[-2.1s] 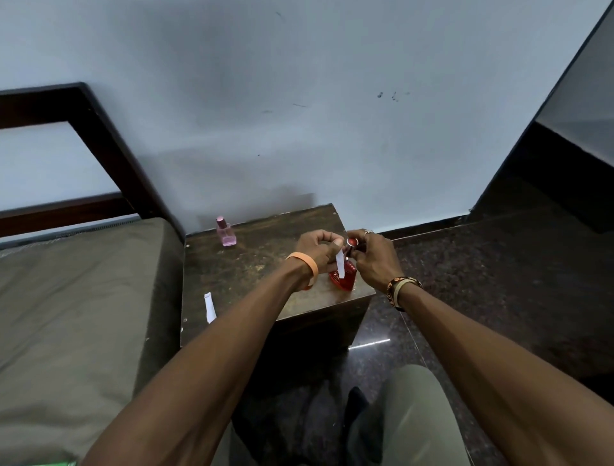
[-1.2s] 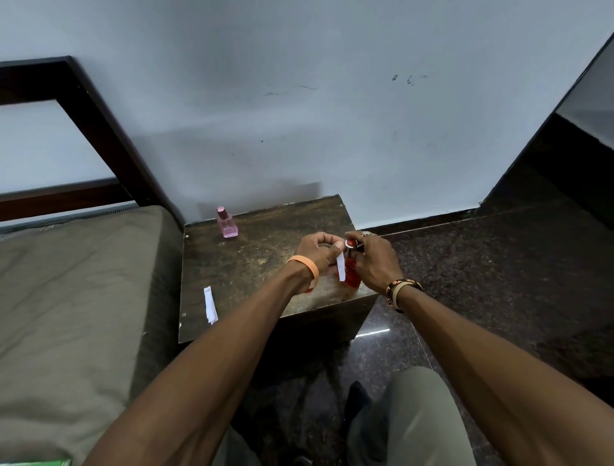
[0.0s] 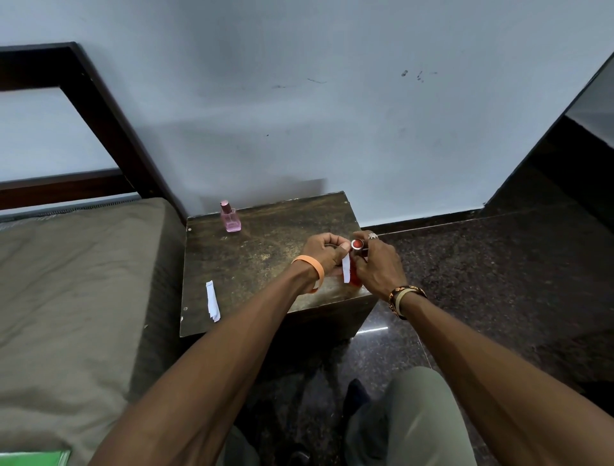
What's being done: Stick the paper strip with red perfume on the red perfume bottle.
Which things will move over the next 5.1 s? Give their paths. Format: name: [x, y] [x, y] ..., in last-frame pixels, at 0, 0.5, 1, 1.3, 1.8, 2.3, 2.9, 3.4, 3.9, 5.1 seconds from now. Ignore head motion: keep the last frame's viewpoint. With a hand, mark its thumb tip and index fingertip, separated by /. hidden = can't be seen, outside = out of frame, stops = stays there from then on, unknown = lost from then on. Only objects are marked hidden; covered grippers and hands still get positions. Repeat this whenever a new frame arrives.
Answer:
red perfume bottle: [354, 273] [355, 254] [355, 254] [355, 254] [355, 254] [355, 254] [355, 254] [355, 254] [355, 254] [350, 254]
white paper strip with a pink tint: [346, 268] [315, 256] [254, 252] [260, 267] [285, 247] [300, 229] [302, 219] [301, 223] stops
left hand: [348, 247]/[348, 247] [315, 234]/[315, 234] [254, 225]/[253, 222] [255, 248]/[256, 244] [283, 238]/[280, 236] [302, 216]/[299, 221] [299, 220]/[300, 220] [297, 221]/[301, 218] [295, 224]/[296, 218] [375, 272]/[357, 247]
right hand: [355, 254]/[354, 236] [333, 229]/[331, 221] [255, 232]/[258, 221] [258, 253]/[259, 243] [283, 236]/[285, 229] [300, 218]/[300, 215] [305, 220]/[306, 215] [306, 219]/[305, 217] [310, 216]/[308, 213] [356, 248]/[350, 244]

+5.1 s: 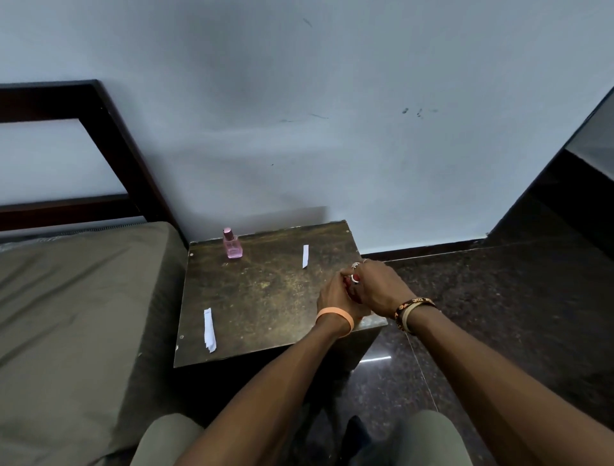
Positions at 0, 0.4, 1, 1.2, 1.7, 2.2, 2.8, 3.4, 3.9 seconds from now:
right hand: [356, 281]/[350, 277] [348, 281]/[348, 273] [349, 281]/[352, 274] [349, 283]/[352, 276] [343, 282]/[357, 274] [345, 278]/[355, 276] [342, 274]/[358, 271] [341, 276]/[355, 271] [340, 282]/[362, 275]

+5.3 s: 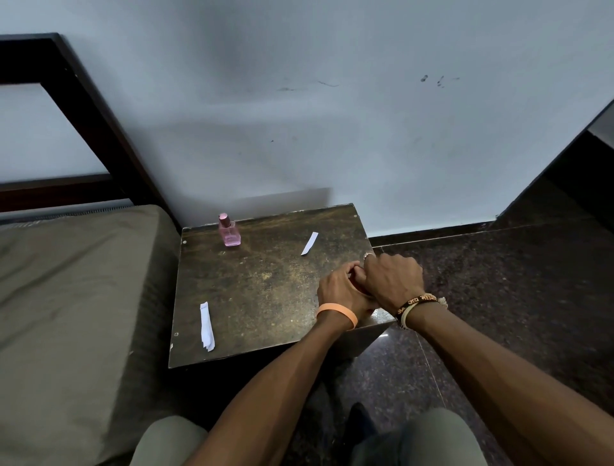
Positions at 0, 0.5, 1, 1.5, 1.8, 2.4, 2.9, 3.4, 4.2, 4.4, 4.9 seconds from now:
red perfume bottle: [358, 282] [362, 276] [364, 287] [335, 237] [318, 221] [314, 220] [312, 220] [306, 217] [306, 221] stops
left hand: [386, 300]/[366, 268] [369, 285]/[362, 266] [352, 302]/[354, 270] [308, 258]/[320, 226] [294, 244]/[301, 209] [310, 257]/[302, 229] [313, 259]/[304, 235] [291, 238]/[292, 215] [293, 242]/[290, 217] [293, 242]/[288, 216] [283, 252]/[281, 230]
right hand: [354, 260]/[369, 261] [351, 273]/[373, 272] [359, 295]/[367, 281] [330, 247]/[335, 229] [317, 227]/[321, 213] [314, 225]/[316, 212] [312, 224]/[313, 211] [308, 221]/[306, 207] [308, 227]/[308, 213] [309, 229]/[309, 214] [326, 238]/[327, 217]

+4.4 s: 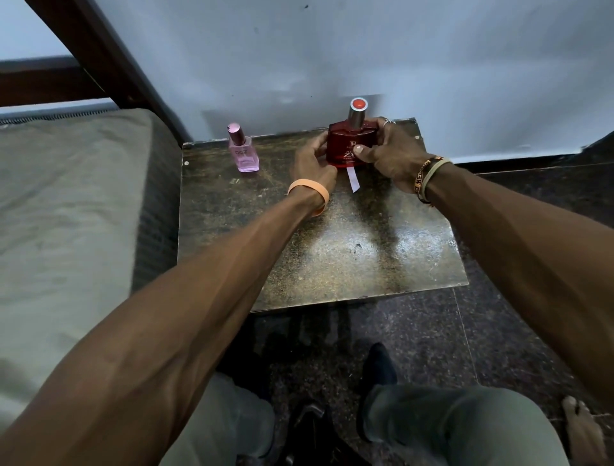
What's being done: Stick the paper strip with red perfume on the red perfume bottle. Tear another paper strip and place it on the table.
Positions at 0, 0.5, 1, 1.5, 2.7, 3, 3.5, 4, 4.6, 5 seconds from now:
bunch of white paper strips: [217, 263] [217, 263] [217, 263] [217, 263] [217, 263] [214, 254] [219, 273] [287, 307] [325, 324] [324, 306]
left hand: [332, 172]/[327, 134] [317, 185]/[314, 154] [327, 254]/[333, 228] [268, 362]/[279, 319] [187, 281]/[197, 272] [216, 257]/[213, 238] [224, 272]/[211, 269] [273, 307]/[274, 296] [298, 336]/[297, 324] [283, 315]/[280, 303]
right hand: [355, 155]/[356, 131] [378, 168]/[382, 138] [395, 250]/[384, 211] [358, 410]/[347, 342] [216, 304]/[212, 288] [217, 301]/[217, 287] [214, 290]/[217, 279] [286, 324]/[300, 324] [331, 354]/[337, 341] [336, 341]/[351, 335]

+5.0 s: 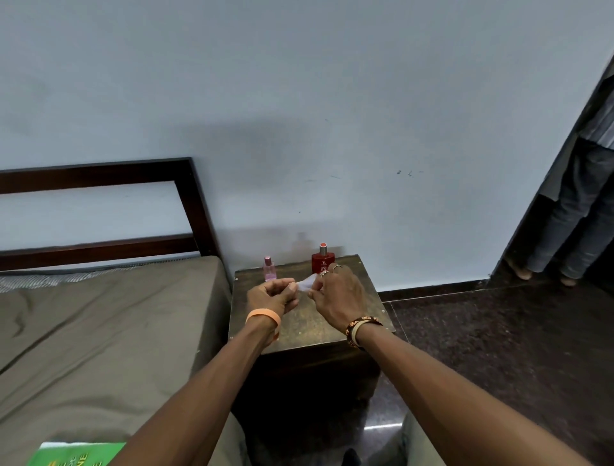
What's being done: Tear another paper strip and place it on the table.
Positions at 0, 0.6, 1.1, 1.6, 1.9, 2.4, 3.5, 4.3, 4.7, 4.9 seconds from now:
bunch of white paper strips: [306, 283] [296, 300] hidden hidden hidden [263, 336] [252, 331] stops
single white paper strip: hidden hidden hidden hidden hidden hidden [294, 315] [311, 320] stops
left hand: [294, 288]/[294, 283] [293, 299]/[294, 294] [296, 306]/[296, 302] [292, 316]/[291, 314] [286, 320]/[286, 319] [254, 335]/[253, 333] [292, 304]/[291, 305] [309, 308]/[309, 309] [312, 313]/[309, 312] [312, 313]/[308, 312]
right hand: [309, 287]/[313, 288] [291, 299]/[299, 304] [295, 305]/[298, 310] [292, 316]/[295, 324] [286, 316]/[287, 323] [264, 322]/[264, 326] [292, 318]/[296, 307] [310, 327]/[315, 320] [310, 328]/[314, 326] [310, 327]/[314, 326]

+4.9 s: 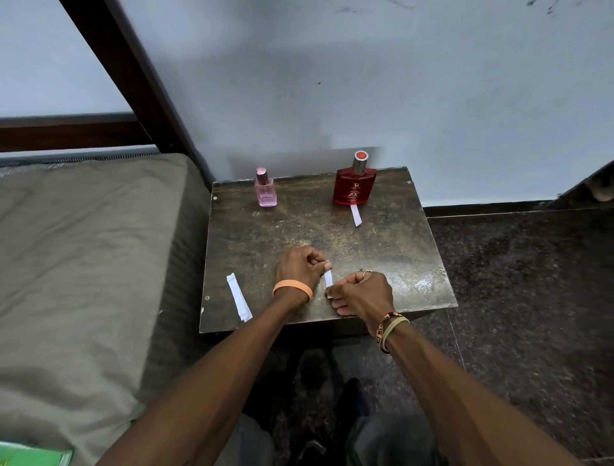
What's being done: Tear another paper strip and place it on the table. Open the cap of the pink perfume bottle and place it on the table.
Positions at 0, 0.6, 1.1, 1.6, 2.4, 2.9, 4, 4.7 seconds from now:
small pink perfume bottle: [265, 190] [265, 190] [265, 190] [265, 190] [267, 189] [272, 194] [417, 255] [404, 281]
left hand: [330, 265]/[325, 263] [330, 265]/[325, 264] [324, 259]/[320, 258] [253, 219]/[249, 213] [255, 198]/[254, 182] [265, 195]/[264, 185] [413, 260]/[416, 244] [409, 284]/[406, 271]
right hand: [327, 294]/[335, 292] [325, 296]/[335, 295] [327, 289]/[336, 293] [309, 245]/[317, 249] [261, 196]/[261, 182] [273, 200]/[267, 185] [421, 261]/[421, 247] [398, 281]/[403, 276]

